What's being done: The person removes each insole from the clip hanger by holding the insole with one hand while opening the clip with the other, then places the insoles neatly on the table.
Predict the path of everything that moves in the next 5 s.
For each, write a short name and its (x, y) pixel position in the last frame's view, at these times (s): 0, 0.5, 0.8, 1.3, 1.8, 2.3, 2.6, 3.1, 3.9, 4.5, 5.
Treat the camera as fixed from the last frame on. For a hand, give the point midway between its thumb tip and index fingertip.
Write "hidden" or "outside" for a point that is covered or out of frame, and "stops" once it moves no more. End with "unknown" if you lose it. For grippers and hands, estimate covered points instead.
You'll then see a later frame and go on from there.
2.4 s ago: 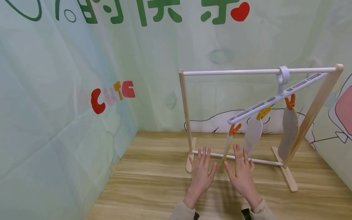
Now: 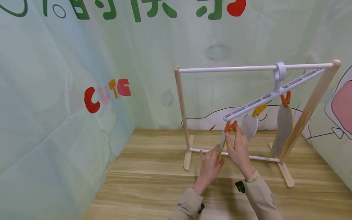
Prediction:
yellow insole: (222, 145) (222, 146) (222, 145) (223, 144) (224, 145) (224, 147) (224, 148) (224, 151) (222, 154) (220, 157) (217, 157)
left hand: (214, 150) (215, 149) (215, 148) (214, 147) (216, 149) (215, 151) (215, 151) (216, 151) (213, 153) (211, 156) (208, 157)

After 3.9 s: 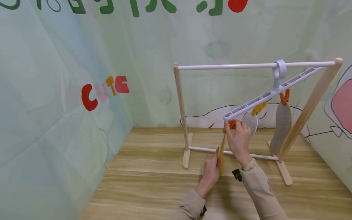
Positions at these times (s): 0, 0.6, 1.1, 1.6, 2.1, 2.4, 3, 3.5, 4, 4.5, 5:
yellow insole: (222, 153) (220, 156) (217, 156) (215, 156) (213, 156) (212, 155) (202, 151) (199, 148) (194, 147) (189, 145) (183, 145)
orange clip: (231, 125) (230, 124) (229, 124) (227, 122) (223, 119) (221, 119) (218, 115) stops
left hand: (212, 152) (210, 154) (208, 156) (206, 157) (204, 157) (203, 156) (194, 155) (192, 152) (186, 150) (181, 148) (175, 148)
right hand: (220, 124) (219, 124) (218, 122) (217, 118) (214, 115) (212, 117) (215, 120) (215, 122) (216, 127) (217, 133) (219, 140)

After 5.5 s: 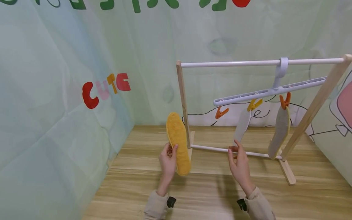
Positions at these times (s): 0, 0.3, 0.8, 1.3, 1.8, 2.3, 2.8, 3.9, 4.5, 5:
yellow insole: (179, 144) (174, 145) (172, 150) (171, 153) (170, 157) (171, 162) (172, 165) (172, 167) stops
left hand: (170, 144) (166, 145) (163, 147) (163, 149) (161, 152) (162, 156) (163, 158) (159, 161) stops
right hand: (224, 144) (225, 146) (227, 148) (228, 150) (230, 151) (229, 152) (229, 153) (230, 154) stops

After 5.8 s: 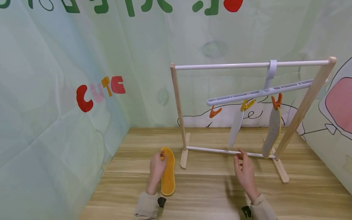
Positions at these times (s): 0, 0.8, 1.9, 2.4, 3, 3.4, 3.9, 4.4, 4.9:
left hand: (159, 153) (176, 145) (198, 145) (204, 145) (210, 145) (214, 146) (217, 146) (220, 146) (221, 146)
right hand: (229, 152) (231, 143) (236, 132) (239, 124) (241, 117) (242, 113) (242, 107) (244, 104) (242, 103)

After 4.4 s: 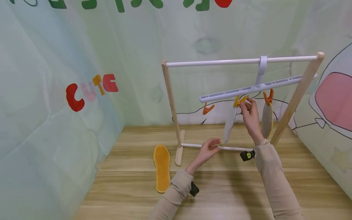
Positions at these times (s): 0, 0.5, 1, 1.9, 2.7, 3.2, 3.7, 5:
black and white insole: (230, 123) (230, 123) (230, 123) (228, 126) (226, 128) (226, 127) (226, 128) (227, 132)
right hand: (237, 100) (234, 99) (233, 99) (231, 101) (228, 102) stops

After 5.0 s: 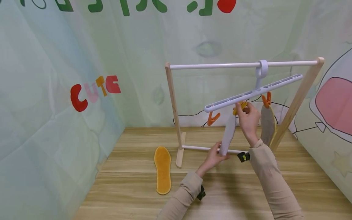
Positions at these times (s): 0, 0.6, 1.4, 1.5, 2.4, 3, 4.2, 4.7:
black and white insole: (228, 134) (228, 134) (226, 137) (226, 137) (220, 140) (214, 142) (205, 153) (201, 153)
left hand: (220, 148) (219, 149) (217, 151) (217, 151) (211, 153) (208, 154) (204, 158) (199, 159)

